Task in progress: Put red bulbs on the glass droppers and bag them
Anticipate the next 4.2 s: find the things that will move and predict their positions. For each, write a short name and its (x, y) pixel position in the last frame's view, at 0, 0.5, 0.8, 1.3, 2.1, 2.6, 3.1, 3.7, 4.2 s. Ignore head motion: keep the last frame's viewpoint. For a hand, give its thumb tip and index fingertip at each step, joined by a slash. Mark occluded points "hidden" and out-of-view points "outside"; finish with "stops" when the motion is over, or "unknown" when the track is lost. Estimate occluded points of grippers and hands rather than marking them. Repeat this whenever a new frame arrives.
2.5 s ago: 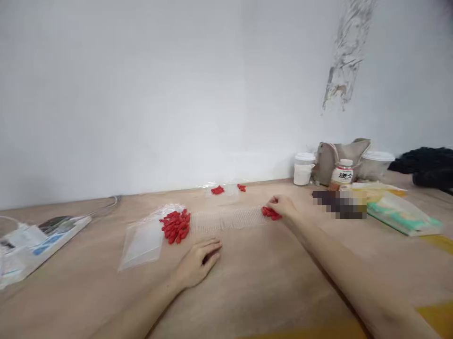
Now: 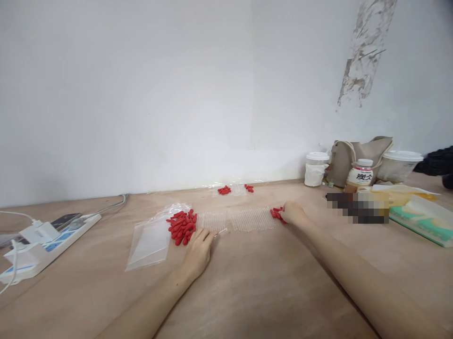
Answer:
red rubber bulb: (281, 210) (269, 200) (240, 225) (240, 233) (243, 236) (244, 239) stops
glass dropper tube: (218, 234) (217, 234) (221, 236) (225, 235) (228, 238) (228, 240) (228, 243) stops
left hand: (209, 239)/(219, 233) (213, 237)/(218, 238) (213, 238)/(222, 235) (217, 239)/(227, 236) (220, 241)/(229, 237) (221, 244)/(233, 238) (222, 244)/(234, 242) (224, 245)/(227, 246) (226, 246)/(229, 248)
right hand: (282, 213)/(283, 214) (270, 200)/(271, 204) (242, 228)/(235, 225) (239, 240)/(234, 233) (240, 240)/(233, 239) (239, 242)/(237, 243) (238, 245)/(236, 246) stops

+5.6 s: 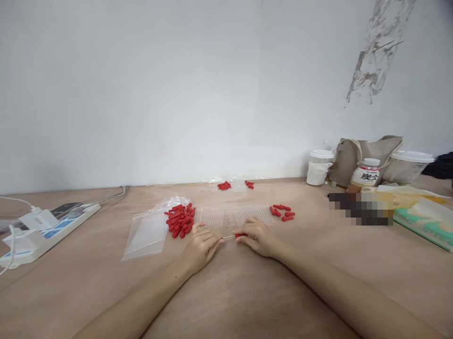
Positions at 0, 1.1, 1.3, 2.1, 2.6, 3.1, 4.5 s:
red rubber bulb: (241, 235) (267, 199) (266, 204) stops
glass dropper tube: (225, 238) (269, 213) (271, 217) stops
red rubber bulb: (287, 218) (287, 218) (287, 218) (279, 209) (262, 233) (261, 230) (244, 231)
glass dropper tube: hidden hidden hidden hidden hidden (223, 213) (229, 234)
left hand: (222, 240)/(224, 242) (224, 240)/(226, 241) (223, 239)/(226, 241) (220, 214)/(220, 215) (225, 213)/(220, 211) (221, 210)/(217, 211) (223, 236)/(229, 236)
right hand: (238, 240)/(233, 235) (264, 200)/(266, 198) (273, 197)/(275, 199) (277, 211)/(275, 212) (259, 236)/(250, 231) (258, 232)/(254, 234) (242, 234)/(237, 236)

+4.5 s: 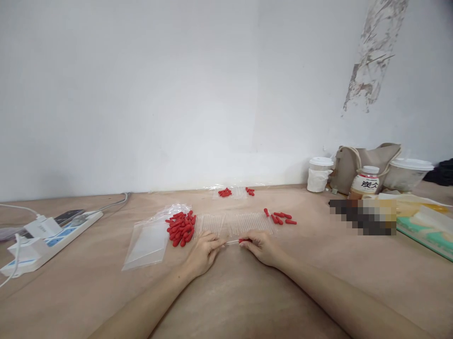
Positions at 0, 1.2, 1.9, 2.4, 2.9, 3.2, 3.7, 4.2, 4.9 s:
red rubber bulb: (244, 240) (246, 249) (244, 244) (245, 248) (245, 241) (246, 244) (246, 245) (259, 209) (271, 210)
glass dropper tube: (229, 243) (229, 251) (227, 248) (228, 251) (229, 246) (229, 247) (230, 247) (250, 225) (273, 223)
left hand: (224, 245)/(230, 245) (228, 251)/(228, 257) (226, 248)/(227, 253) (228, 251)/(229, 257) (227, 245)/(229, 252) (229, 248)/(230, 254) (228, 247)/(229, 252) (228, 249)/(231, 240) (228, 252)/(231, 253)
right hand: (242, 243)/(238, 244) (239, 253)/(240, 254) (241, 250)/(234, 239) (239, 252)/(237, 252) (241, 241)/(238, 241) (240, 248)/(240, 246) (239, 253)/(241, 248) (253, 215)/(251, 209) (270, 208)/(274, 204)

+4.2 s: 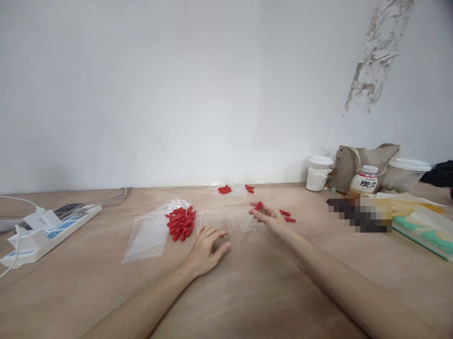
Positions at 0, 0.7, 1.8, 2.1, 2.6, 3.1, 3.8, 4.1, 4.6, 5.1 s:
red rubber bulb: (259, 205) (270, 208) stops
glass dropper tube: (250, 221) (272, 221) stops
red rubber bulb: hidden hidden (246, 227) (250, 226) (246, 231) (245, 235) (246, 241) (246, 243) (243, 239) (268, 194)
glass dropper tube: hidden hidden (224, 218) (228, 211) (228, 234) (229, 236) (229, 240) (230, 241) (229, 241) (262, 216)
left hand: (228, 244)/(231, 235) (228, 247)/(231, 248) (225, 217)/(222, 217) (225, 213)/(223, 217) (222, 237)/(229, 236) (221, 240)/(231, 236) (221, 243)/(232, 241) (223, 244)/(232, 243) (227, 242)/(234, 240) (230, 245)/(235, 230)
right hand: (253, 212)/(251, 205) (270, 206)/(274, 202) (246, 231)/(242, 227) (249, 228)/(244, 223) (244, 235)/(242, 232) (242, 239)/(240, 239) (243, 244)/(239, 243) (241, 246)/(237, 243) (240, 241)/(236, 240) (262, 197)/(262, 196)

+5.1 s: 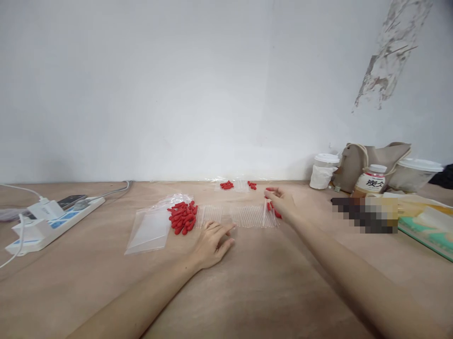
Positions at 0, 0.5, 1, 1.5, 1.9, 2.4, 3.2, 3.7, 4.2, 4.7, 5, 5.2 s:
red rubber bulb: (271, 190) (271, 198) (273, 202) stops
glass dropper tube: (265, 212) (273, 215) (276, 217) (276, 217) (276, 217) (276, 217) (276, 217) (276, 217) (276, 217) (276, 217) hidden hidden
red rubber bulb: (289, 208) (289, 208) (288, 208) (257, 215) (252, 226) (254, 223) (245, 234) (247, 237) (246, 239) (245, 229) (265, 194) (277, 188)
glass dropper tube: hidden hidden hidden hidden (233, 217) (235, 220) (229, 234) (231, 236) (231, 239) (230, 235) (257, 215) (273, 208)
left hand: (231, 240)/(237, 225) (229, 240)/(234, 220) (227, 235)/(230, 228) (223, 220)/(222, 220) (233, 213)/(228, 215) (232, 221)/(233, 223) (225, 235)/(227, 237) (226, 238)/(233, 239) (228, 239)/(235, 240) (229, 238)/(234, 233) (233, 243)/(240, 235) (231, 241)/(238, 239)
right hand: (264, 193)/(264, 193) (267, 202)/(270, 201) (286, 205)/(291, 207) (257, 216)/(255, 214) (252, 230)/(248, 227) (253, 226)/(248, 225) (244, 238)/(237, 236) (244, 239)/(241, 240) (242, 243)/(240, 241) (240, 234)/(237, 230) (261, 199)/(260, 193) (273, 193)/(272, 189)

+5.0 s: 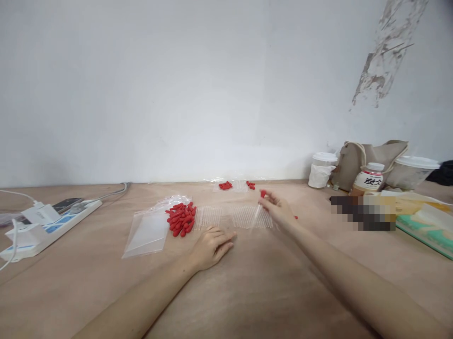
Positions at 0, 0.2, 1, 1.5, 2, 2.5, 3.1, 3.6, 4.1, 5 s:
red rubber bulb: (264, 194) (276, 188) (276, 203) stops
glass dropper tube: (256, 216) (272, 208) (273, 216) stops
red rubber bulb: (292, 216) (292, 216) (292, 216) (290, 205) (252, 222) (252, 220) (243, 229) (243, 233) (242, 240) (245, 240)
glass dropper tube: hidden hidden hidden hidden (231, 217) (232, 213) (227, 230) (228, 234) (228, 239) (229, 242)
left hand: (232, 244)/(239, 236) (230, 242)/(237, 240) (230, 242)/(236, 243) (226, 236)/(227, 237) (234, 209)/(226, 212) (230, 211)/(228, 214) (220, 232)/(227, 233) (221, 235)/(230, 235) (222, 239)/(232, 241) (226, 243)/(229, 245)
right hand: (260, 199)/(259, 193) (272, 192)/(271, 189) (283, 208)/(285, 209) (285, 208)/(287, 207) (253, 227)/(250, 224) (251, 222)/(245, 220) (244, 232)/(239, 232) (240, 236)/(235, 235) (238, 242)/(237, 242) (240, 244)/(241, 244)

